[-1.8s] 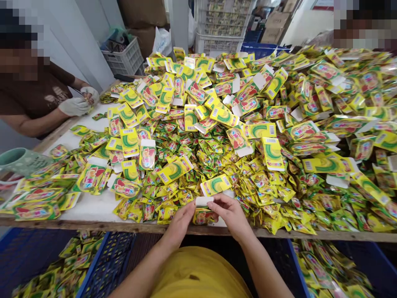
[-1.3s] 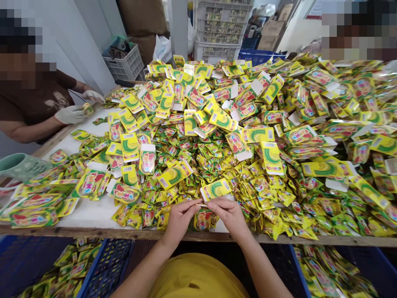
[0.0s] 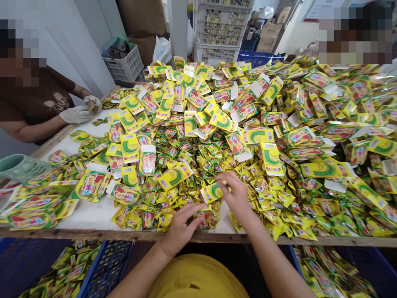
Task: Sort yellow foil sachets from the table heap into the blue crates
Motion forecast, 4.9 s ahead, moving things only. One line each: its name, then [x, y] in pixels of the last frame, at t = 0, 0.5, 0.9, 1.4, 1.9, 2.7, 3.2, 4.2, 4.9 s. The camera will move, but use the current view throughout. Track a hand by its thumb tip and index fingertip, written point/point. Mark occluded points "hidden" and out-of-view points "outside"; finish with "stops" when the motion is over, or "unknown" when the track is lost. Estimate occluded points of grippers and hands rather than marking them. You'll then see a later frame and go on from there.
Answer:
yellow-green carton with watermelon print: [176, 175] [176, 175] [176, 175] [176, 175] [177, 173] [210, 217] [206, 215] [203, 217] [205, 223]
small yellow foil sachet: hidden [216, 167] [214, 194] [214, 194] [218, 197] hidden hidden hidden hidden
right hand: [218, 183]/[212, 180] [221, 166]/[220, 166] [218, 197]/[224, 191] [216, 196]/[221, 196] [215, 199]/[216, 198] [219, 205]/[220, 210] [207, 214]/[203, 214] [206, 209]/[203, 205] [218, 221]/[208, 215]

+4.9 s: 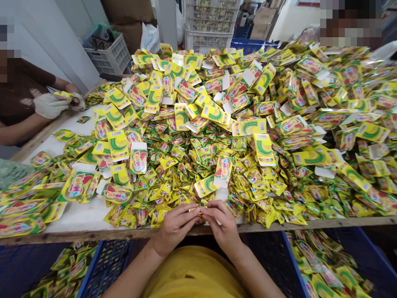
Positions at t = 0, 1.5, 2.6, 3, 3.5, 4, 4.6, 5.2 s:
yellow-green carton with watermelon print: [223, 170] [228, 183] [214, 203] [200, 208] [191, 207] [195, 211] [194, 211] [198, 212]
left hand: [195, 219]/[203, 210] [222, 215]/[220, 207] [219, 207]/[212, 195] [208, 209]/[206, 202] [198, 209]/[199, 203] [195, 202]/[203, 201] [198, 203]/[198, 199] [198, 206]/[201, 203]
right hand: [212, 213]/[202, 208] [222, 208]/[222, 205] [219, 199]/[215, 202] [208, 196]/[207, 197] [194, 202]/[191, 206] [205, 197]/[203, 196] [203, 200]/[200, 196] [201, 204]/[201, 203]

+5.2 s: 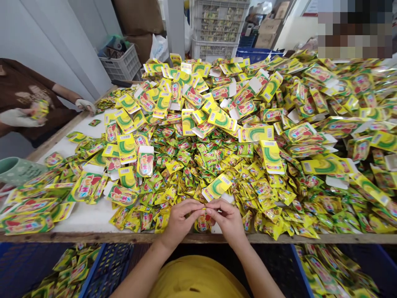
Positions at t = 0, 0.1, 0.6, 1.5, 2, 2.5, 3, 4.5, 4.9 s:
yellow-green carton with watermelon print: [204, 219] [203, 220] [169, 240] hidden hidden hidden hidden hidden hidden
yellow-green carton with watermelon print: [217, 187] [217, 187] [217, 187] [220, 184] [206, 196] [206, 215] [211, 206] [209, 219] [208, 220]
small yellow foil sachet: hidden hidden hidden hidden [231, 181] [224, 202] [226, 203] hidden hidden
left hand: [203, 213]/[206, 210] [204, 218]/[207, 213] [170, 232]/[176, 224] [218, 193]/[211, 190] [204, 200]/[204, 189] [208, 232]/[215, 214] [211, 204]/[211, 200] [206, 209]/[208, 202] [210, 209]/[212, 207]
right hand: [206, 211]/[205, 209] [207, 213]/[204, 212] [254, 186]/[261, 184] [210, 164]/[206, 155] [225, 180]/[227, 177] [222, 202]/[224, 195] [220, 202]/[221, 203] [214, 209]/[211, 206] [211, 210]/[213, 209]

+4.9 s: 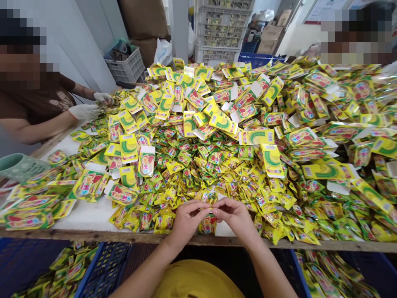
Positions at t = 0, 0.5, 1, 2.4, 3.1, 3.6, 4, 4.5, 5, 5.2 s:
yellow-green carton with watermelon print: [190, 123] [190, 123] [190, 123] [190, 123] [195, 119] [200, 193] [215, 204] [209, 217] [206, 214] [205, 216]
small yellow-green foil sachet: hidden hidden hidden [204, 200] [203, 205] [226, 182] [219, 192] hidden hidden hidden
left hand: [209, 211]/[212, 209] [208, 222]/[213, 217] [210, 211]/[214, 212] [103, 260]/[111, 248] [196, 123]/[192, 118] [201, 201]/[203, 190] [218, 210]/[215, 200] [218, 219]/[211, 212] [212, 218]/[210, 208] [210, 218]/[210, 210]
right hand: [211, 211]/[212, 210] [220, 219]/[216, 220] [212, 212]/[212, 212] [204, 205]/[205, 196] [207, 208]/[203, 200] [225, 182]/[227, 180] [220, 194]/[215, 191] [212, 210]/[212, 209] [207, 212]/[205, 213] [209, 216]/[207, 220]

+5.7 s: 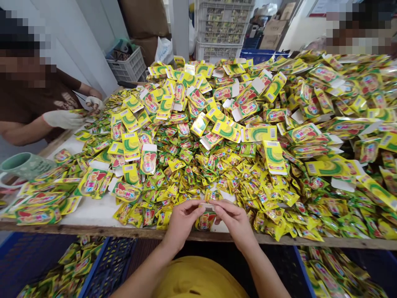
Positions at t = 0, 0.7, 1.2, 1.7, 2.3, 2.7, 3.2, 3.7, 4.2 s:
yellow-green carton with watermelon print: [208, 216] [205, 215] [192, 214] hidden hidden hidden hidden hidden hidden
yellow-green carton with watermelon print: [275, 157] [275, 157] [275, 157] [275, 157] [275, 157] [275, 157] [236, 164] [216, 211] [215, 213]
small yellow-green foil sachet: hidden hidden [227, 165] [215, 196] [221, 205] [234, 207] [229, 217] hidden hidden
left hand: [205, 209]/[207, 203] [211, 218]/[215, 214] [190, 212]/[193, 198] [130, 265]/[135, 258] [221, 203]/[224, 206] [248, 173]/[260, 169] [239, 167]/[238, 162] [215, 212]/[212, 215] [224, 219]/[224, 211]
right hand: [213, 207]/[209, 203] [215, 194]/[212, 194] [218, 169]/[219, 166] [212, 200]/[211, 192] [219, 210]/[225, 209] [231, 204]/[230, 202] [233, 219]/[227, 215] [226, 202]/[218, 200] [220, 213]/[218, 219]

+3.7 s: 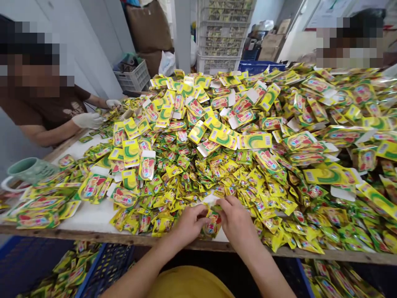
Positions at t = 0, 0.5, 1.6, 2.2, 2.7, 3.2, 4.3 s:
yellow-green carton with watermelon print: [211, 219] [210, 220] [210, 223] [213, 223] [86, 290] hidden hidden
yellow-green carton with watermelon print: [254, 141] [254, 141] [254, 141] [254, 141] [254, 141] [254, 141] [215, 207]
small yellow-green foil sachet: hidden hidden hidden hidden [232, 173] [210, 207] [224, 200]
left hand: [209, 220]/[206, 223] [218, 227]/[218, 218] [214, 211]/[216, 211] [216, 225]/[223, 220] [92, 288]/[96, 282] [141, 218]/[147, 216] [215, 205]/[215, 207]
right hand: [220, 209]/[213, 207] [214, 221]/[212, 227] [216, 212]/[216, 210] [233, 193]/[225, 188] [234, 176]/[231, 174] [209, 209]/[210, 206] [222, 202]/[221, 203]

